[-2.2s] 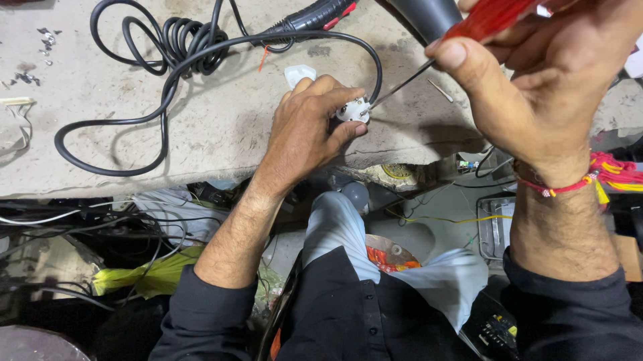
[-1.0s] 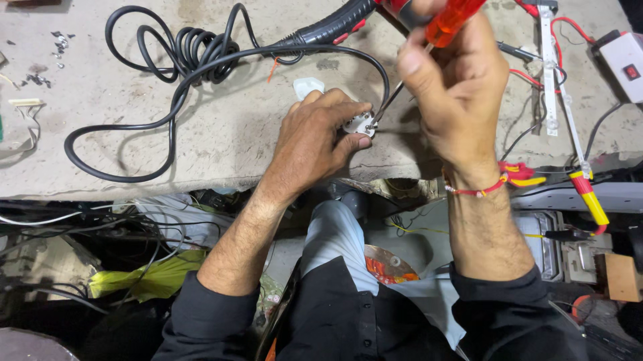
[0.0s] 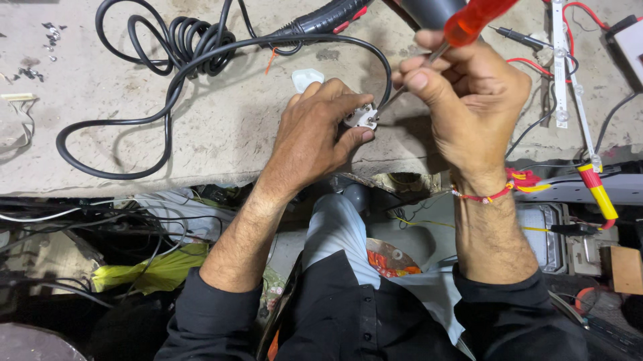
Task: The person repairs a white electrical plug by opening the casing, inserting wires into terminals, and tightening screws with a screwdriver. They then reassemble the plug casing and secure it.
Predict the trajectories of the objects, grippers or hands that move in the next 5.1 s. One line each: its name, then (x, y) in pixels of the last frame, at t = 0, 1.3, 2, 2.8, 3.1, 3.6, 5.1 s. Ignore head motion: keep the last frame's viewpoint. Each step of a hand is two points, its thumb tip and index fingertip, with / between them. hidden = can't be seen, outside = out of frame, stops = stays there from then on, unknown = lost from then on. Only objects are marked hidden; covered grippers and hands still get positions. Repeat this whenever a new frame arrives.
red-handled screwdriver: (449, 42) (490, 31) (527, 37) (486, 53) stops
white three-pin plug body: (363, 116) (364, 118) (367, 117) (355, 96) (356, 100) (411, 61) (392, 93)
left hand: (375, 137)/(372, 97) (372, 140)/(369, 99) (374, 139)/(372, 97) (361, 105)/(339, 47) (363, 111)/(337, 42) (398, 75)/(387, 42) (382, 101)/(382, 95)
right hand: (414, 71)/(424, 42) (428, 67)/(455, 45) (460, 66)/(472, 64) (502, 86)/(522, 68) (380, 101)/(377, 89) (424, 66)/(421, 68) (413, 82)/(412, 84)

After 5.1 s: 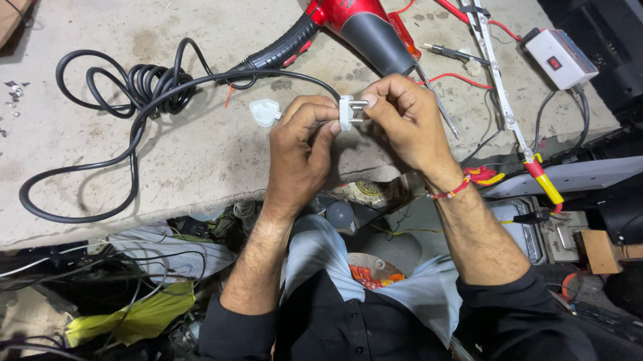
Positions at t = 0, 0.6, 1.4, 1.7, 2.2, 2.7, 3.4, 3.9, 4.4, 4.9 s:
red-handled screwdriver: (422, 76) (422, 76) (422, 76) (422, 76) (422, 76) (422, 76) (419, 68) (448, 54) (460, 51) (452, 71)
white three-pin plug body: (347, 112) (352, 116) (371, 109) (380, 100) (389, 97) (372, 112) (354, 127) (350, 122) (317, 112) (321, 113)
black power cord: (153, 104) (153, 105) (148, 109) (147, 110) (148, 95) (141, 94) (146, 100) stops
left hand: (338, 121)/(337, 115) (343, 122)/(342, 119) (353, 124)/(356, 114) (366, 125)/(358, 91) (369, 117)/(359, 109) (366, 134)/(353, 103) (351, 142)/(349, 109) (363, 139)/(333, 122) (302, 105)/(318, 83) (305, 109)/(325, 86)
right hand: (365, 101)/(365, 103) (367, 109)/(371, 110) (390, 107)/(381, 94) (405, 87)/(388, 90) (408, 89)/(389, 85) (388, 104)/(376, 100) (432, 44)/(431, 46) (442, 35)/(452, 15) (468, 38)/(507, 9) (458, 63)/(481, 41)

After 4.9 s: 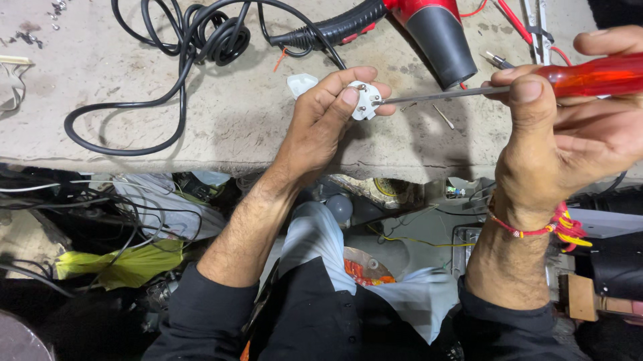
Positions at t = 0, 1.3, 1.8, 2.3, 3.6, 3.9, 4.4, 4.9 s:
red-handled screwdriver: (522, 86) (505, 56) (523, 36) (494, 79) (482, 86) stops
white three-pin plug body: (365, 100) (360, 90) (365, 91) (407, 119) (403, 117) (408, 122) (416, 120) (421, 125)
left hand: (352, 92)/(374, 74) (349, 78)/(362, 66) (356, 80)/(368, 66) (422, 149)/(410, 78) (376, 124)/(389, 84) (393, 133)/(399, 118) (412, 118)/(407, 113) (412, 136)/(414, 127)
right hand: (527, 79)/(555, 63) (466, 66)/(525, 15) (466, 58)/(506, 9) (490, 95)/(507, 68) (419, 109)/(409, 104) (422, 109)/(414, 104) (431, 117)/(441, 115) (417, 141)/(420, 134)

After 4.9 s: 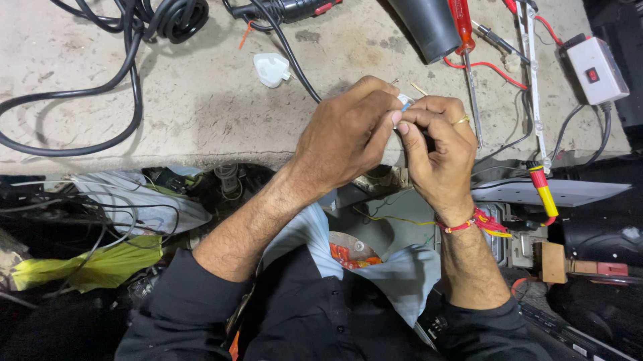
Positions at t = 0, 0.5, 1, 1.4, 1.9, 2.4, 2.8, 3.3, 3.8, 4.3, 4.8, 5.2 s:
white three-pin plug body: (404, 104) (405, 110) (404, 108) (400, 113) (395, 113) (387, 120) (395, 117) (410, 119) (413, 126) (411, 134) (397, 144) (394, 150)
black power cord: (146, 28) (143, 31) (145, 27) (143, 30) (137, 35) (132, 50) (132, 82) (300, 89) (304, 104) (284, 126) (265, 117) (256, 108)
left hand: (395, 116)/(397, 107) (398, 123)/(399, 112) (399, 131)/(392, 115) (380, 121)/(389, 109) (384, 140)/(374, 126) (374, 143)/(369, 132) (375, 137)/(371, 128) (395, 136)/(383, 131) (393, 154)/(378, 156) (406, 174)/(385, 162) (383, 164)/(373, 162) (379, 171)/(365, 179)
right hand: (400, 121)/(403, 114) (408, 127)/(413, 116) (408, 119)/(413, 114) (400, 124)/(406, 106) (388, 130)/(401, 100) (383, 136)/(399, 109) (390, 133)/(407, 112) (407, 134)/(429, 116) (423, 139)/(443, 118) (429, 144)/(443, 125) (412, 154)/(430, 138) (408, 159)/(423, 143)

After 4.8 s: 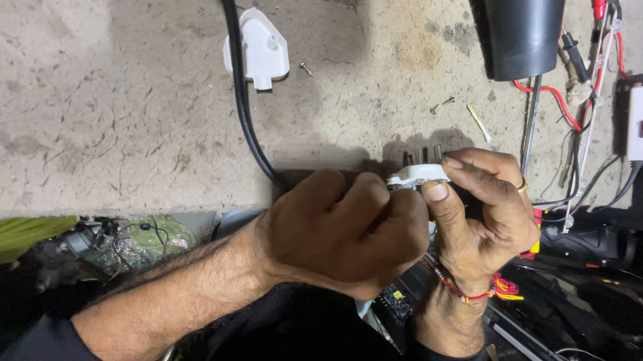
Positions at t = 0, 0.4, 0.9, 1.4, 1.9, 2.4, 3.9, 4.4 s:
white three-pin plug body: (420, 175) (413, 180) (414, 164) (406, 135) (407, 129) (402, 111) (402, 76) (400, 77)
black power cord: (242, 105) (229, 88) (217, 46) outside outside outside outside outside
left hand: (405, 212)/(390, 205) (394, 215)/(376, 223) (394, 210)/(400, 192) (370, 152)/(399, 132) (386, 151)/(395, 133) (370, 120)/(387, 116) (383, 90)/(387, 76) (383, 87)/(382, 76)
right hand: (428, 181)/(456, 168) (422, 186)/(445, 173) (414, 178)/(430, 158) (409, 142)/(410, 115) (408, 133)/(406, 110) (405, 108)/(398, 88) (397, 100)/(411, 91) (401, 103)/(409, 86)

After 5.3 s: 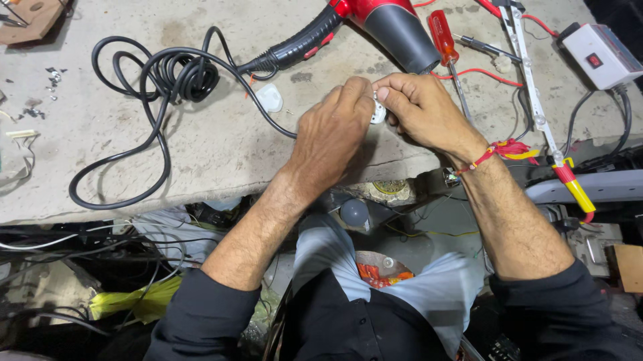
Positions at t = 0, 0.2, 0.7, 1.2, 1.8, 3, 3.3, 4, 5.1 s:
white three-pin plug body: (377, 108) (373, 112) (375, 111) (369, 116) (361, 119) (371, 121) stops
left hand: (358, 119)/(365, 101) (353, 126)/(367, 107) (369, 108)/(365, 105) (350, 118)/(355, 109) (350, 129)/(355, 121) (377, 133)/(376, 99) (380, 135)/(379, 98) (376, 132)/(377, 94) (373, 135)/(381, 101)
right hand: (378, 93)/(370, 99) (376, 94)/(368, 98) (375, 90)/(367, 102) (365, 95)/(362, 108) (360, 97)/(356, 110) (399, 123)/(404, 117) (386, 129)/(389, 118) (394, 119)/(403, 114) (395, 130)/(388, 110)

